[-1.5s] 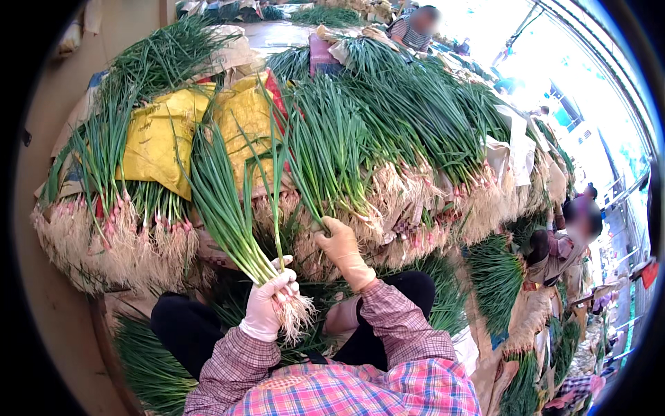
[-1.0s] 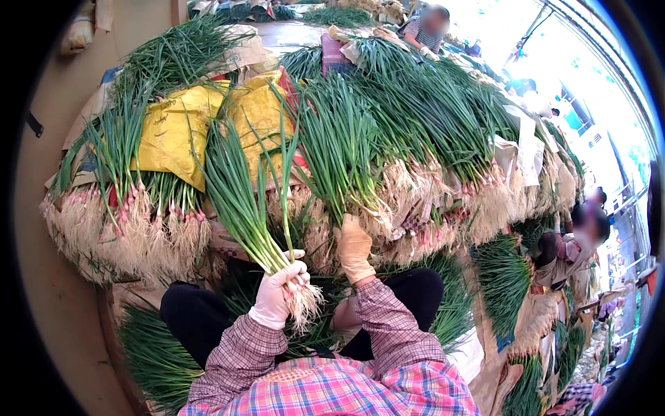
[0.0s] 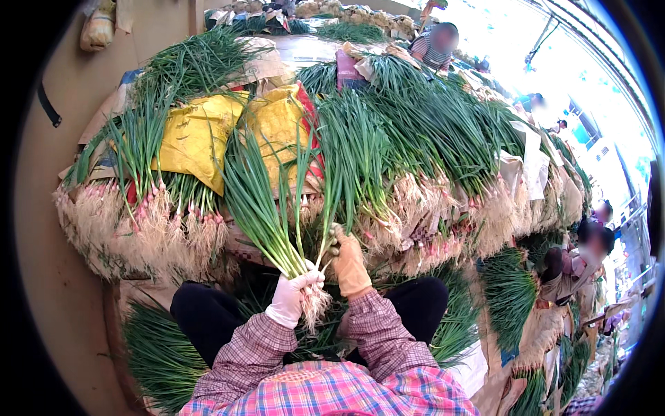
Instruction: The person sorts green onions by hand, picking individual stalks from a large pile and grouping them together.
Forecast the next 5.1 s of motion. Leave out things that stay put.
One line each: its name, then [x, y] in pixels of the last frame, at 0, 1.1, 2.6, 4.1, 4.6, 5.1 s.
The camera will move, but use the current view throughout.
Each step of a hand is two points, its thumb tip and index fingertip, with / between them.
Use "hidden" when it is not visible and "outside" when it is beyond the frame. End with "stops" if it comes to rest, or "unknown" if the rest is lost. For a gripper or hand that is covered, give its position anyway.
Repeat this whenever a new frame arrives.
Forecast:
green onion stalk: [327, 213] [299, 241] hidden hidden hidden hidden
few thin green onions: hidden hidden hidden [369, 179] [370, 165] [463, 287]
left hand: [317, 274]/[314, 271] [301, 272]/[306, 261] [302, 266]/[302, 255] [300, 274]/[303, 265] stops
right hand: [337, 225]/[328, 225] [305, 287]/[311, 282] [450, 290]/[455, 282] [369, 208]/[366, 205] [376, 193]/[379, 193] [456, 301]/[460, 292]

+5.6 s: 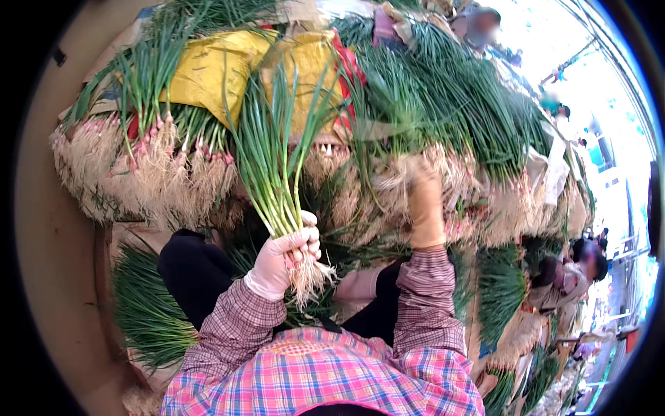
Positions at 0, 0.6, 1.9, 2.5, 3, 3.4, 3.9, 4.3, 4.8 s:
large bunch of green onions: [274, 185] [283, 194] [272, 186] [274, 188] [283, 190] [264, 184] [284, 185] [285, 183] [252, 170]
green onion stalk: hidden [354, 174] [306, 166] [295, 170] hidden hidden hidden hidden hidden
green onion stalk: hidden hidden [389, 143] [362, 166] [338, 172] [312, 161] [315, 163] hidden hidden
green onion stalk: hidden hidden hidden hidden hidden hidden [335, 166] [337, 172] [289, 138]
left hand: [309, 232]/[313, 218] [320, 242]/[319, 234] [306, 234]/[305, 221] [303, 236]/[307, 215] [319, 239]/[320, 227] [291, 245]/[286, 234] [323, 232]/[328, 220] [322, 238]/[332, 230] [283, 231]/[291, 199]
right hand: [407, 160]/[401, 161] [339, 199]/[346, 186] [387, 163]/[387, 163] [359, 206]/[359, 204] [330, 193]/[325, 188] [340, 198]/[346, 191] [343, 218]/[342, 212] [330, 187]/[323, 182] [365, 184]/[374, 180]

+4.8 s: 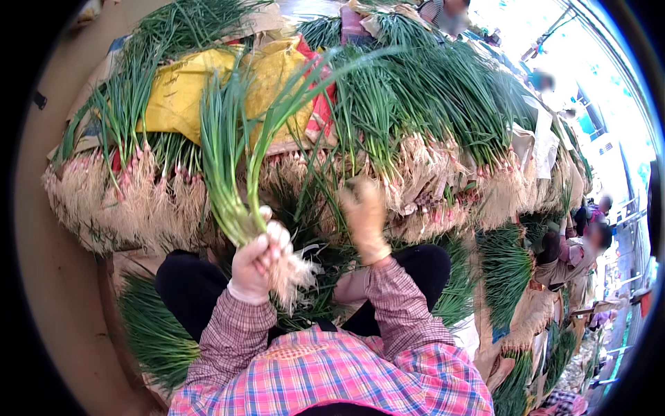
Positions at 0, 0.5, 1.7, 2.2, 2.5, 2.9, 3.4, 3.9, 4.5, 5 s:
large bunch of green onions: [229, 187] [264, 191] [266, 191] [265, 190] [261, 189] [223, 193] [263, 192] [259, 192] [258, 190] [253, 190]
green onion stalk: [260, 151] [285, 164] [301, 163] [301, 168] [298, 169] hidden hidden hidden hidden hidden
green onion stalk: hidden hidden [371, 133] [322, 174] [319, 172] [268, 166] [309, 169] [300, 162] [299, 152] [299, 149]
small handful of green onions: hidden hidden hidden hidden hidden hidden [389, 128] [392, 122] [561, 190] [431, 284]
left hand: [265, 243]/[270, 210] [305, 228]/[308, 221] [310, 239]/[312, 220] [311, 242]/[316, 231] [301, 241]/[314, 230] [251, 268]/[248, 248] [307, 240]/[310, 221] [306, 242]/[308, 219] [295, 237]/[302, 211] [282, 237]/[285, 212]
right hand: [348, 185]/[357, 181] [355, 188]/[348, 189] [367, 168]/[369, 170] [341, 193]/[330, 192] [313, 200]/[304, 195] [318, 249]/[314, 245] [400, 153]/[397, 151] [412, 157]/[414, 151] [559, 225]/[557, 212] [417, 303]/[416, 305]

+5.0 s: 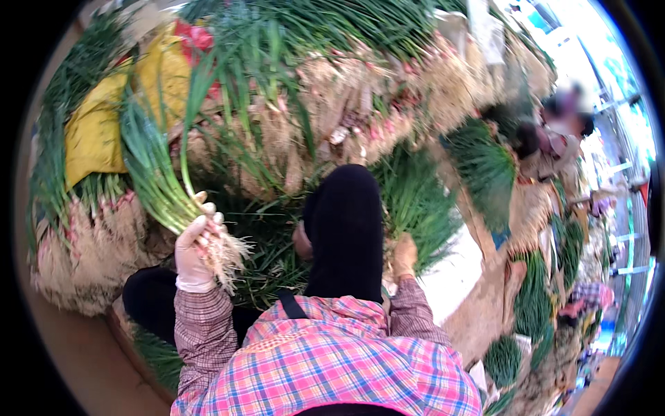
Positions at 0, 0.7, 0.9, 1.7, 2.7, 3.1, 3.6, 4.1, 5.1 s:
large bunch of green onions: [161, 187] [161, 198] [158, 201] [172, 187] [170, 188] [121, 198] [149, 195] [160, 192] [172, 187]
green onion stalk: [188, 127] [176, 148] [171, 152] hidden hidden hidden hidden hidden hidden
thin green onion stalk: hidden [330, 121] [375, 96] hidden hidden hidden hidden hidden hidden
green onion stalk: hidden hidden hidden [293, 36] [223, 132] [159, 141] [158, 148] [172, 151] [187, 151]
green onion stalk: hidden hidden hidden hidden hidden hidden [264, 84] [258, 81] [211, 129]
left hand: [203, 220]/[202, 193] [199, 226]/[204, 194] [199, 229]/[202, 200] [218, 221]/[220, 194] [213, 217]/[218, 201] [164, 263]/[162, 238] [192, 228]/[189, 186] [207, 218]/[209, 196] [226, 214]/[234, 198]
right hand: [398, 232]/[399, 233] [327, 152]/[329, 150] [373, 101]/[367, 103] [300, 48]/[306, 55] [223, 178]/[221, 187] [254, 136]/[248, 155] [264, 126]/[267, 123] [275, 106]/[274, 109] [276, 93]/[276, 99]

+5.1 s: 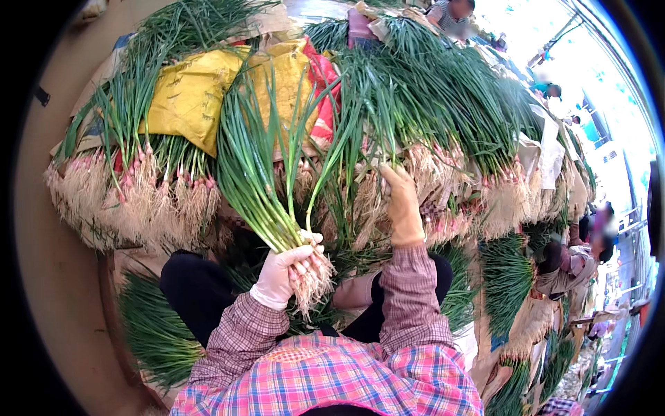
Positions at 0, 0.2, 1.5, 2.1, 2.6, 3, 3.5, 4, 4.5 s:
large bunch of green onions: [262, 201] [267, 200] [269, 205] [264, 207] [249, 205] [255, 205] [251, 191] [241, 189] [254, 198]
green onion stalk: [326, 172] [325, 177] [326, 191] [315, 190] hidden hidden hidden hidden hidden
green onion stalk: [389, 135] [347, 183] [343, 186] [327, 190] hidden hidden hidden hidden hidden
thin green onion stalk: hidden hidden hidden [384, 133] [482, 182] hidden hidden hidden hidden
handful of green onions: hidden hidden hidden hidden hidden hidden [380, 109] [375, 134] [363, 155]
left hand: [308, 249]/[316, 237] [313, 250]/[321, 241] [318, 254]/[319, 246] [306, 255]/[306, 232] [286, 264]/[289, 214] [290, 258]/[296, 219] [294, 259]/[298, 221] [276, 261]/[277, 215] [295, 252]/[300, 223]
right hand: [383, 164]/[380, 168] [333, 218]/[329, 221] [334, 219]/[336, 220] [372, 149]/[369, 151] [476, 220]/[475, 214] [384, 176]/[403, 158] [364, 206]/[371, 186] [369, 193]/[385, 172] [411, 188]/[412, 186]

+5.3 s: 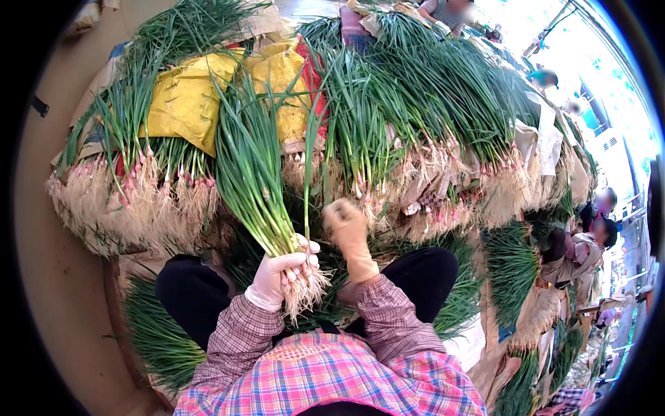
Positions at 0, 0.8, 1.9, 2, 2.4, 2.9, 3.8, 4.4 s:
green onion stalk: [308, 177] [290, 179] hidden hidden hidden hidden hidden hidden
green onion stalk: hidden hidden [382, 142] [357, 164] [344, 174] [335, 180] [313, 169] [291, 160]
thin green onion stalk: hidden hidden hidden hidden hidden hidden [353, 152] [501, 243]
left hand: [303, 255]/[307, 240] [304, 255]/[311, 240] [294, 254]/[304, 230] [307, 253]/[314, 238] [313, 257]/[321, 242] [310, 255]/[315, 241] [296, 254]/[304, 230] [293, 252]/[303, 219]
right hand: [323, 206]/[326, 214] [322, 212]/[314, 210] [393, 168]/[387, 171] [357, 203]/[349, 206] [331, 192]/[325, 187] [332, 202]/[316, 203] [350, 180]/[356, 176] [484, 264]/[484, 254]

